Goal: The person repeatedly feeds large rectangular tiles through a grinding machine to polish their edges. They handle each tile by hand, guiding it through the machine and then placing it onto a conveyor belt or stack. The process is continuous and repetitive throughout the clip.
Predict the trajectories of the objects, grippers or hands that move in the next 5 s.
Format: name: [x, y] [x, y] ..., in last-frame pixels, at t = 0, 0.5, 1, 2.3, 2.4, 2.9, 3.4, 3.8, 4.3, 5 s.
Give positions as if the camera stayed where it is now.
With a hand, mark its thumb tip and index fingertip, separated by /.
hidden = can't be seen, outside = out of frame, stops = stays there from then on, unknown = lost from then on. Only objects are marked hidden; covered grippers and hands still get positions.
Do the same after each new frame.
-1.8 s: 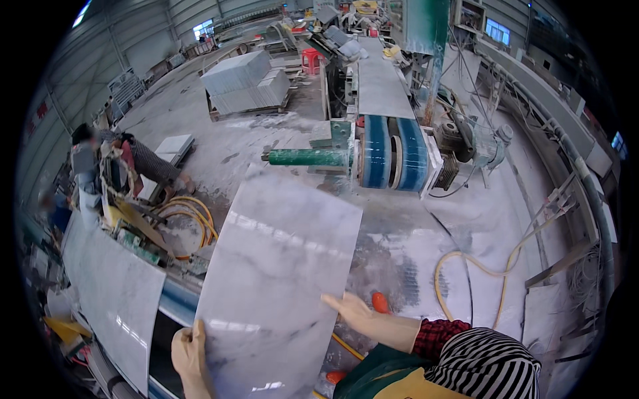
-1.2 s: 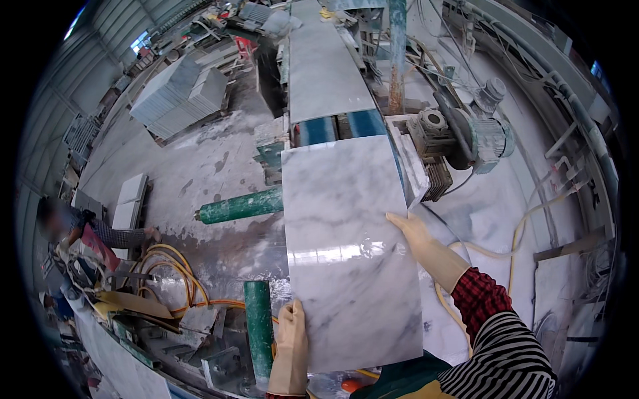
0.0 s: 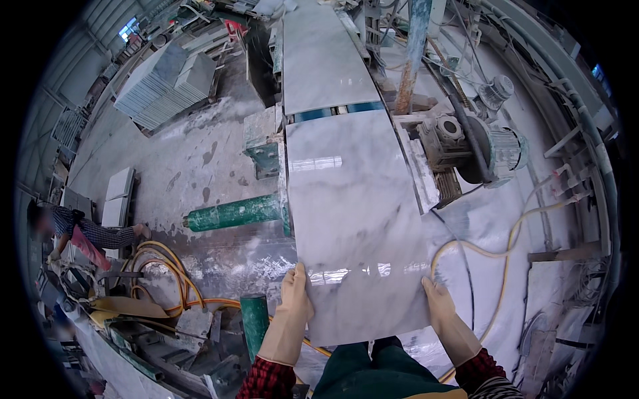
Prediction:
white grey-veined marble tile: [354, 214] [350, 196] [347, 194] [340, 211] stops
left hand: [299, 264]/[307, 268] [297, 247]/[305, 251] [296, 236]/[306, 242] [301, 307]/[313, 291] [292, 317]/[303, 301] outside outside outside outside outside
right hand: [425, 280]/[418, 285] [422, 262]/[417, 268] [421, 256]/[414, 263] [435, 265]/[414, 267] [428, 265]/[406, 268] [389, 270]/[374, 274] [385, 246]/[368, 257] [390, 238]/[377, 249] [388, 238]/[371, 244] outside/[243, 396]

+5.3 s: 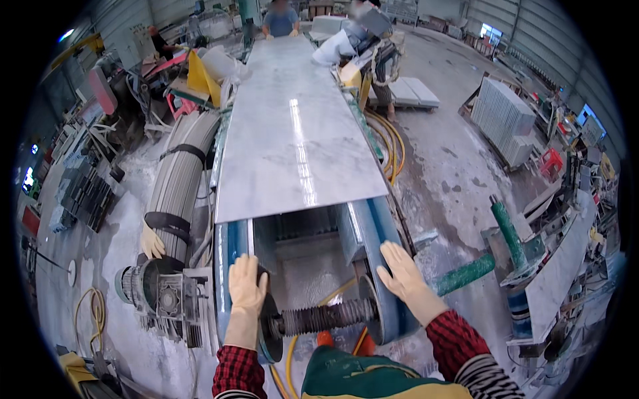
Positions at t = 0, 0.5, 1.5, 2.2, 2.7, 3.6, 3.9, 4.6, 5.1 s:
white grey-veined marble tile: [298, 180] [298, 180] [310, 182] [309, 158] [302, 153] [298, 163] [298, 180] [324, 235] [358, 244]
left hand: [264, 275]/[256, 259] [243, 288]/[239, 268] [298, 217]/[306, 191] [267, 190]/[288, 168] [258, 195]/[278, 168] [260, 200]/[278, 173] [267, 206]/[287, 186] [303, 275]/[313, 257] [306, 264]/[315, 239]
right hand: [382, 267]/[385, 248] [368, 259]/[371, 239] [377, 260]/[377, 244] [371, 261]/[371, 246] [367, 264]/[368, 247] [370, 268]/[370, 251] [372, 269]/[371, 253] [409, 289]/[411, 285] [397, 297]/[397, 285]

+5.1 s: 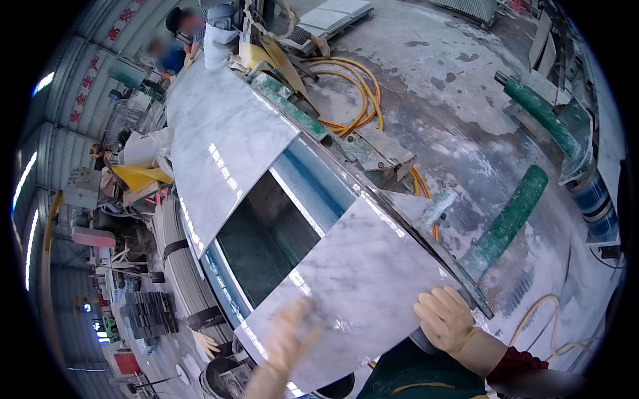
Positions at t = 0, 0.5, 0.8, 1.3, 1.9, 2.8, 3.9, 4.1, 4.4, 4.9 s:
white grey-veined marble tile: [344, 294] [365, 284] [363, 285] [359, 285] [359, 285] [363, 291] [358, 308] [359, 318] [340, 304] [338, 311]
white grey-veined marble tile: [233, 165] [240, 159] [240, 155] [231, 145] [231, 143] [234, 153] [234, 179] stops
left hand: [314, 320]/[305, 295] [243, 194]/[239, 171] [235, 198]/[237, 173] [217, 194]/[223, 174] [218, 199]/[221, 173] [233, 196]/[227, 179] [362, 356]/[361, 339] [343, 372]/[352, 354] [310, 379]/[319, 352] [314, 386]/[320, 359]
right hand: [427, 320]/[422, 306] [428, 323]/[422, 311] [430, 324]/[424, 313] [429, 329]/[424, 317] [431, 330]/[425, 319] [434, 335]/[427, 324] [436, 335]/[432, 324] [468, 344]/[466, 337] [479, 350]/[480, 343] [473, 317]/[472, 306]

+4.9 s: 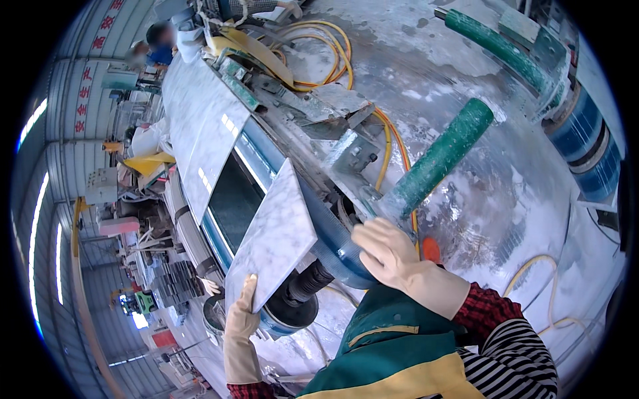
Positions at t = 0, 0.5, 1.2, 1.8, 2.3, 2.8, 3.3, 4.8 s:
white grey-veined marble tile: [272, 239] [269, 244] [271, 245] [264, 272] [271, 243] [277, 237] [273, 281] [316, 241]
left hand: [254, 301]/[255, 277] [257, 300]/[258, 279] [259, 298]/[258, 274] [272, 348]/[261, 341] [278, 323]/[271, 318] [278, 326]/[272, 320] [271, 327]/[268, 323] [223, 287]/[225, 287]
right hand: [368, 251]/[361, 239] [304, 178]/[291, 175] [342, 258]/[329, 238] [284, 269]/[291, 261] [266, 256]/[275, 234] [277, 251]/[283, 233] [317, 262]/[333, 260] [331, 297]/[329, 286]

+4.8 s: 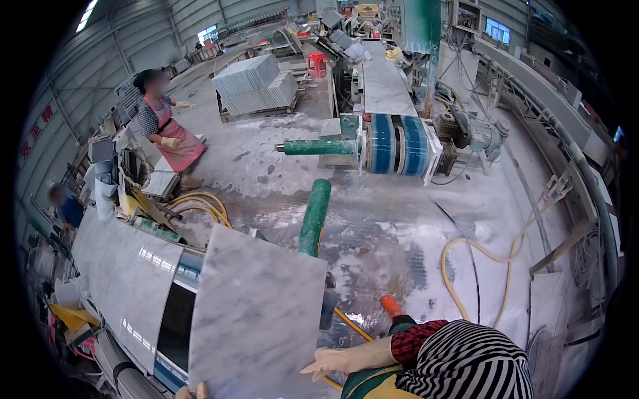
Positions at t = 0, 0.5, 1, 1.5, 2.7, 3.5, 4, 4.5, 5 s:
white grey-veined marble tile: [258, 317] [335, 155] [397, 153] [394, 147] [388, 137] stops
left hand: [193, 387]/[195, 397] [262, 228]/[257, 248] [352, 184]/[347, 203] [353, 176]/[356, 190] [356, 188]/[359, 193] [358, 180]/[360, 186] [356, 179]/[358, 185] [357, 180]/[358, 186] [361, 176]/[365, 181]
right hand: [304, 371]/[296, 370] [346, 218]/[344, 223] [416, 167]/[414, 174] [427, 190]/[419, 196] [431, 193]/[426, 209] [432, 188]/[427, 203] [431, 185]/[426, 199] stops

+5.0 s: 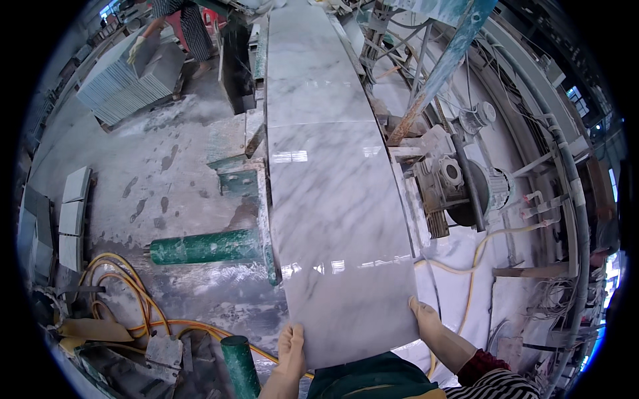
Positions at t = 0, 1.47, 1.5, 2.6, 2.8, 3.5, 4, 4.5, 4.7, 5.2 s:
white grey-veined marble tile: [341, 234] [363, 339] [366, 338] [323, 336] stops
left hand: [298, 326]/[305, 321] [276, 344]/[304, 332] [276, 343]/[305, 331] [268, 352]/[285, 336] [235, 393]/[243, 376] outside outside stops
right hand: [412, 297]/[401, 306] [348, 317]/[344, 314] [361, 314]/[357, 310] [356, 314]/[350, 305] [357, 315]/[350, 305] [357, 305]/[346, 288] [336, 297]/[325, 281] [333, 284]/[326, 270] [332, 281]/[325, 267] [328, 275]/[319, 262]

